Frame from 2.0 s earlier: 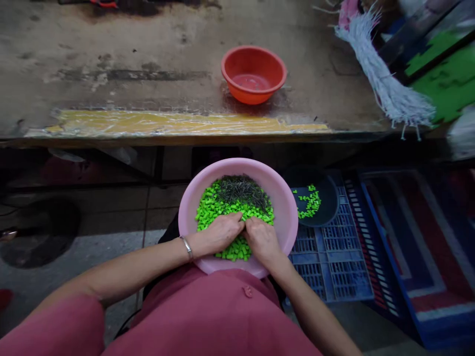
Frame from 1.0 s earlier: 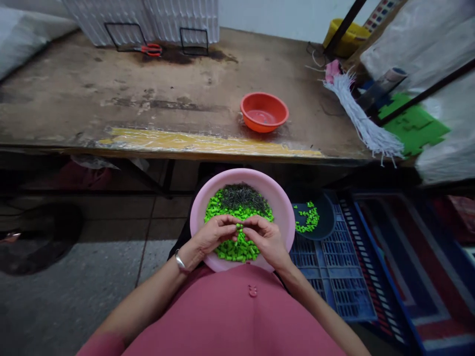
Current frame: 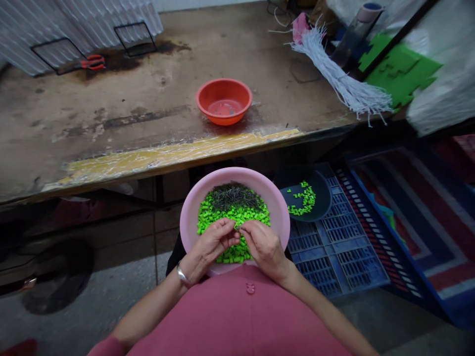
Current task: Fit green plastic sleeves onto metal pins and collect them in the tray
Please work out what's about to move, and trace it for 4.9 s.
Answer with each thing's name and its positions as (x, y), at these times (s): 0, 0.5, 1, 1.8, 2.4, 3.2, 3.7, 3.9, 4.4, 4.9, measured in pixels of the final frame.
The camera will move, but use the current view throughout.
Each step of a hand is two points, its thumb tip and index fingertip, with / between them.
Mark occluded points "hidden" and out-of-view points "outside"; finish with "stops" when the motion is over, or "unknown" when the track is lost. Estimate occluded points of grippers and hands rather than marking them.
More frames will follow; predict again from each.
green plastic sleeve: (237, 226) (239, 229) (238, 231) (236, 233) (239, 234) (238, 235) (242, 236) (244, 240) (247, 244) (246, 230)
left hand: (236, 223)/(232, 228) (239, 224)/(235, 231) (239, 219)/(238, 225) (234, 227)/(232, 232) (237, 227)/(235, 232) (238, 232)/(234, 238) (241, 236)/(240, 240) (243, 239)/(244, 244) (241, 247)/(244, 252) (244, 231)/(244, 232)
right hand: (245, 231)/(239, 231) (247, 233)/(240, 235) (243, 228)/(236, 227) (243, 234)/(237, 238) (244, 234)/(242, 238) (246, 240)/(240, 242) (242, 237)/(245, 242) (245, 240)/(247, 241) (247, 247)/(243, 244) (244, 236)/(246, 229)

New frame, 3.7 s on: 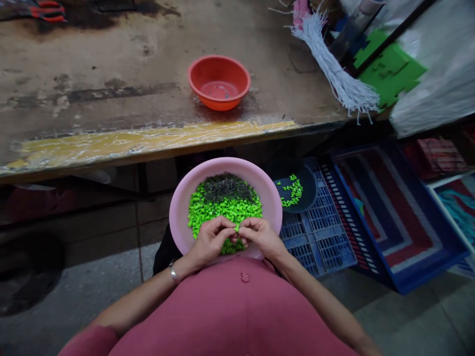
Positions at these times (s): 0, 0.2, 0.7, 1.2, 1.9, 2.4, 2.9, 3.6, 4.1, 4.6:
left hand: (236, 228)/(235, 232) (238, 231)/(238, 237) (236, 240)/(239, 244) (239, 224)/(238, 224) (232, 224)/(235, 225) (233, 217)/(234, 222) (231, 220)/(233, 223) (234, 223)/(235, 225) (232, 226)/(232, 226) (227, 215)/(228, 212)
right hand: (237, 229)/(240, 234) (241, 233)/(241, 233) (244, 240)/(238, 236) (239, 229)/(241, 221) (265, 207)/(261, 207) (238, 222)/(235, 224) (236, 230)/(235, 227) (238, 233)/(237, 236) (244, 223)/(239, 222) (241, 220)/(238, 222)

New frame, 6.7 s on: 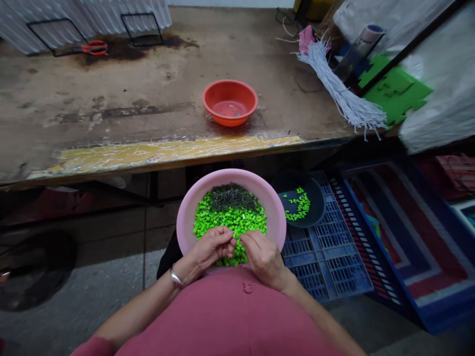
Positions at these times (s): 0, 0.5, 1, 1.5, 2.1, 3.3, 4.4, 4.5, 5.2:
green plastic sleeve: (235, 235) (238, 238) (239, 242) (242, 257) (239, 246) hidden hidden hidden hidden
left hand: (235, 233)/(231, 238) (237, 233)/(233, 240) (239, 241)/(238, 243) (241, 255)/(239, 257) (235, 235)/(233, 242) (214, 221)/(214, 223) (229, 228)/(229, 224) (230, 230)/(230, 224) (231, 234)/(230, 230)
right hand: (245, 242)/(238, 241) (244, 241)/(238, 245) (241, 242)/(247, 255) (239, 261)/(248, 265) (238, 249)/(242, 242) (271, 216)/(268, 206) (240, 228)/(237, 230) (240, 230)/(237, 233) (240, 234)/(236, 237)

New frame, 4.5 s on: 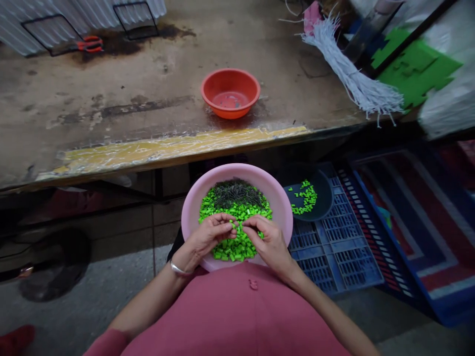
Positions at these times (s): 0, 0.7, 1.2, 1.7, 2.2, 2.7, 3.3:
green plastic sleeve: (235, 223) (235, 228) (236, 233) (237, 232) (237, 238) (240, 241) (245, 251)
left hand: (234, 226)/(235, 220) (235, 230)/(235, 226) (238, 233)/(237, 231) (237, 231)/(235, 234) (236, 237)/(233, 241) (240, 238)/(239, 241) (243, 249)/(244, 256)
right hand: (245, 226)/(242, 229) (245, 230)/(241, 233) (242, 235)/(239, 238) (243, 234)/(235, 234) (243, 238)/(238, 240) (244, 240)/(244, 244) (248, 249)/(250, 248)

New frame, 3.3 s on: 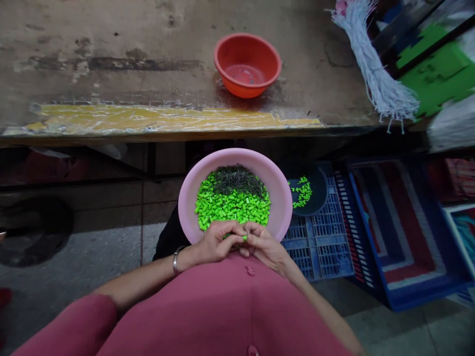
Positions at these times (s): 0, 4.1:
pink plastic basin: (235, 203) (231, 192)
left hand: (242, 236)/(242, 243) (195, 196)/(203, 182)
right hand: (248, 237)/(249, 236) (304, 226)/(302, 227)

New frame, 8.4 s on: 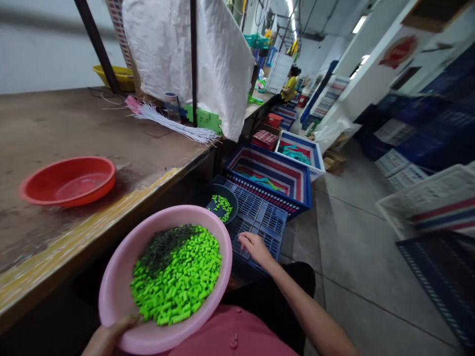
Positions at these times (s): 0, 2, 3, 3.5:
pink plastic basin: (166, 279) (145, 281) (127, 296) (120, 315)
left hand: (144, 313)/(147, 306) (93, 328)/(100, 311) (85, 344)/(94, 335) outside
right hand: (240, 236)/(236, 238) (159, 211)/(154, 209) (210, 247)/(213, 248) (181, 236)/(180, 236)

